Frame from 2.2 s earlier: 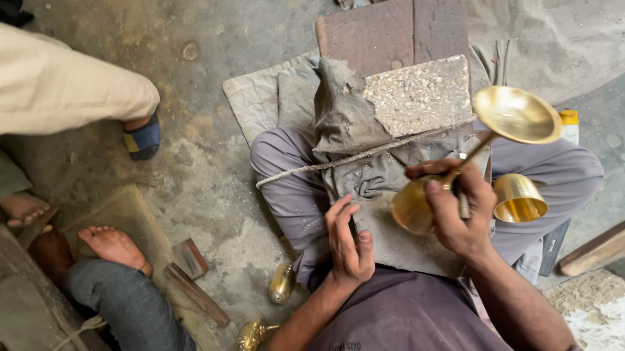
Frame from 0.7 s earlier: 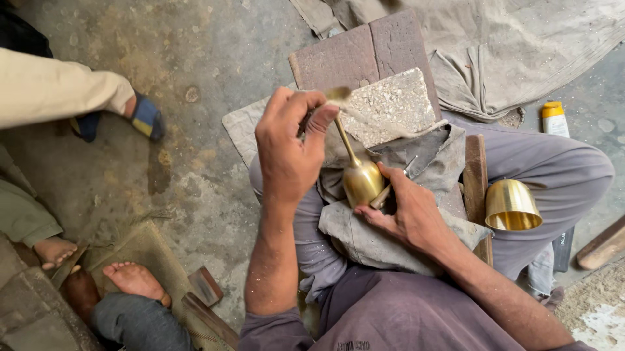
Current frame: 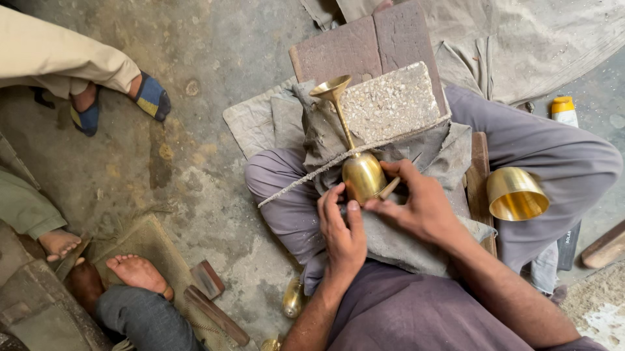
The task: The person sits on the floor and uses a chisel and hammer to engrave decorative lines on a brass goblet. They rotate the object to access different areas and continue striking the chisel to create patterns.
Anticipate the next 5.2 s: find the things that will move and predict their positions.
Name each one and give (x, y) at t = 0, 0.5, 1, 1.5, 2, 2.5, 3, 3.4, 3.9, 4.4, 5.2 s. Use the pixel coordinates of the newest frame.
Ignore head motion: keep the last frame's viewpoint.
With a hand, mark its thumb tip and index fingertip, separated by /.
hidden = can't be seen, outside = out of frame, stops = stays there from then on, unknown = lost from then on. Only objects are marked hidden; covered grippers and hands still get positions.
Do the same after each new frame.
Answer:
brass stemmed goblet: (355, 156) (356, 155) (347, 157) (357, 149) (359, 149) (359, 148) (363, 148) (366, 156) (357, 146) stops
wooden-handled engraving chisel: (390, 188) (448, 223) (438, 240) (413, 164) (387, 83) (414, 101) (392, 182) (400, 186) (425, 192) (452, 198) (421, 157)
ragged grey cloth: (405, 175) (404, 194) (398, 210) (397, 202) (397, 202) (397, 202) (397, 202) (340, 195) (381, 140) (373, 125) (373, 125)
speckled stone block: (393, 103) (393, 103) (393, 103) (393, 103) (379, 77) (361, 110) (409, 97) stops
left hand: (352, 204)/(340, 186) (381, 181)/(347, 169) (374, 187)/(353, 163) (389, 184)/(353, 162) (390, 184)/(352, 157) (388, 182)/(349, 155) (313, 171)/(296, 139) (289, 138)/(281, 130) (312, 64)/(315, 29) (333, 158)/(328, 145) (377, 198)/(341, 162)
right hand: (371, 205)/(386, 165) (396, 268)/(422, 209) (409, 260)/(416, 215) (436, 176)/(454, 99) (371, 121)/(354, 76) (402, 141)/(386, 95) (356, 193)/(388, 149) (356, 200)/(396, 159) (348, 192)/(389, 154) (415, 195)/(429, 180) (402, 162)/(406, 154)

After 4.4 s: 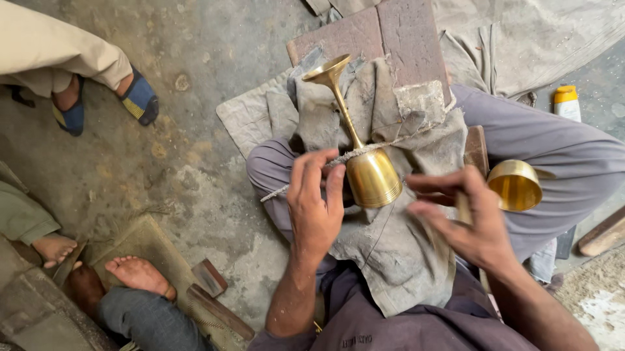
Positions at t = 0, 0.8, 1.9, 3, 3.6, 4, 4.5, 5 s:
wooden-handled engraving chisel: (463, 207) (431, 165) (428, 165) (429, 160) (429, 167) (432, 174) (436, 187) (440, 185)
left hand: (340, 168)/(334, 153) (385, 205)/(345, 166) (380, 209)/(348, 167) (376, 208)/(354, 164) (376, 208)/(355, 165) (376, 208)/(354, 165) (376, 207)/(354, 164) (382, 211)/(351, 161)
right hand: (426, 205)/(438, 186) (411, 170)/(415, 161) (398, 178)/(400, 166) (391, 167)/(401, 162) (393, 170)/(407, 169) (397, 177)/(407, 173) (399, 188)/(410, 183) (405, 193)/(414, 187)

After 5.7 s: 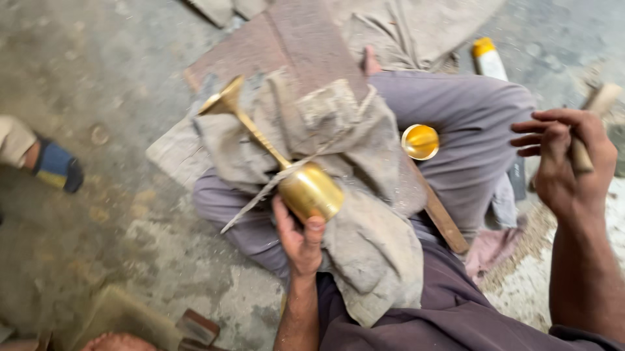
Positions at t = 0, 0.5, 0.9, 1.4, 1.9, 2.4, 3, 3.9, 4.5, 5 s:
wooden-handled engraving chisel: (579, 153) hidden hidden hidden hidden hidden (378, 236) (377, 239) (378, 238) (383, 237)
steel dividers: hidden hidden hidden hidden hidden (576, 209) (368, 236) (369, 237) (368, 233) (368, 230)
right hand: (556, 128)/(546, 117) (452, 191)/(485, 167) (465, 192)/(475, 196) (471, 202)/(476, 208) (480, 225)/(481, 231) (555, 212)/(574, 201) (365, 257)/(375, 207) (360, 261)/(376, 205) (372, 266)/(379, 202) (374, 263)/(384, 207)

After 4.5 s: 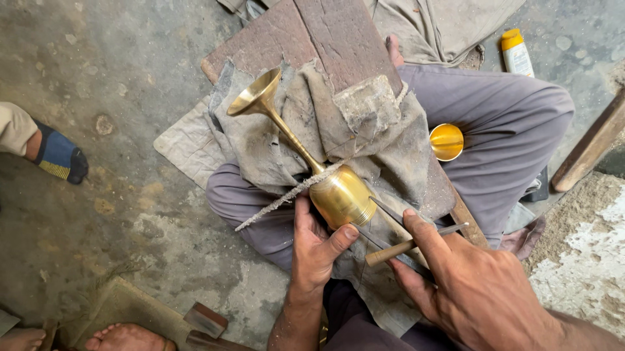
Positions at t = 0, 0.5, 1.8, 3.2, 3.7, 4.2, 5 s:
wooden-handled engraving chisel: (410, 246) (416, 245) (431, 266) (411, 314) (419, 300) (422, 304) (421, 309)
left hand: (352, 229)/(327, 183) (352, 230)/(328, 180) (353, 242)/(310, 187) (356, 245)/(316, 187) (351, 244)/(315, 185) (349, 246)/(314, 187) (358, 247)/(316, 187)
right hand: (404, 276)/(411, 207) (406, 272)/(418, 214) (396, 270)/(405, 221) (410, 274)/(408, 230) (390, 278)/(399, 222) (394, 284)/(394, 226) (394, 279)/(404, 223)

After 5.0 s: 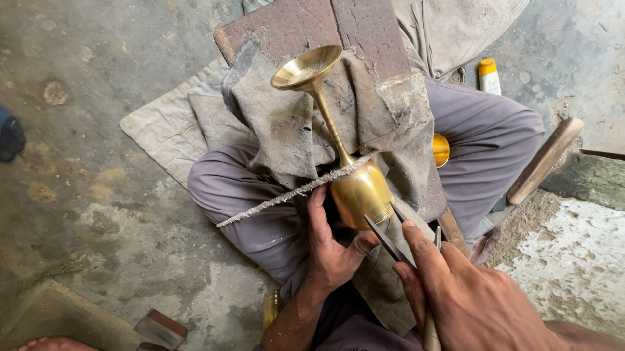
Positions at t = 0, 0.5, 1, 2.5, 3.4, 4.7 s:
stemless brass cup: (440, 150) (440, 150) (440, 150) (424, 243) (262, 282) (262, 282)
wooden-handled engraving chisel: (433, 307) (428, 305) (516, 208) (563, 271) (545, 203) (404, 152)
steel dividers: (400, 241) (402, 240) (501, 183) (535, 243) hidden hidden
left hand: (376, 244)/(325, 182) (374, 242)/(331, 182) (378, 245)/(326, 180) (452, 291)/(423, 253) (360, 227)/(308, 198) (386, 230)/(337, 177)
right hand: (405, 277)/(413, 222) (405, 283)/(412, 221) (457, 202)/(505, 177) (501, 276)/(511, 240) (539, 181)/(528, 178) (374, 181)/(366, 175)

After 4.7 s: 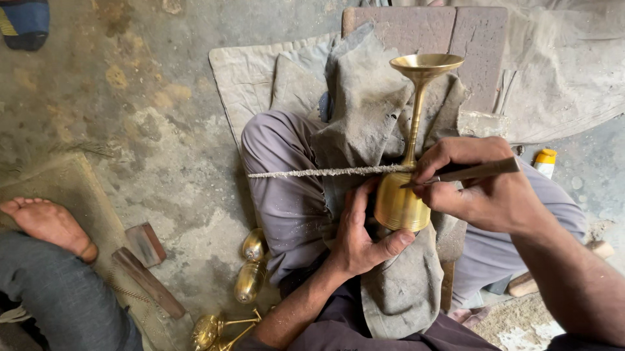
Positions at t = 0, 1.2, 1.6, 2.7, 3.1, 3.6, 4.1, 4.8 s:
brass stemmed goblet: (408, 165) (405, 164) (404, 166) (404, 163) (402, 162) (397, 164) (394, 167) (398, 170)
wooden-handled engraving chisel: (467, 174) (486, 199) (486, 205) (478, 204) (476, 210) (473, 211) (476, 215) (472, 236)
left hand: (410, 239)/(384, 176) (409, 238)/(380, 177) (407, 238)/(377, 178) (403, 223)/(381, 179) (407, 233)/(372, 179) (416, 235)/(365, 182) stops
right hand: (426, 187)/(420, 180) (442, 201)/(452, 198) (445, 206)/(452, 204) (451, 210)/(453, 205) (440, 208)/(442, 196) (436, 195)/(446, 194) (437, 201)/(446, 199) (432, 219)/(442, 219)

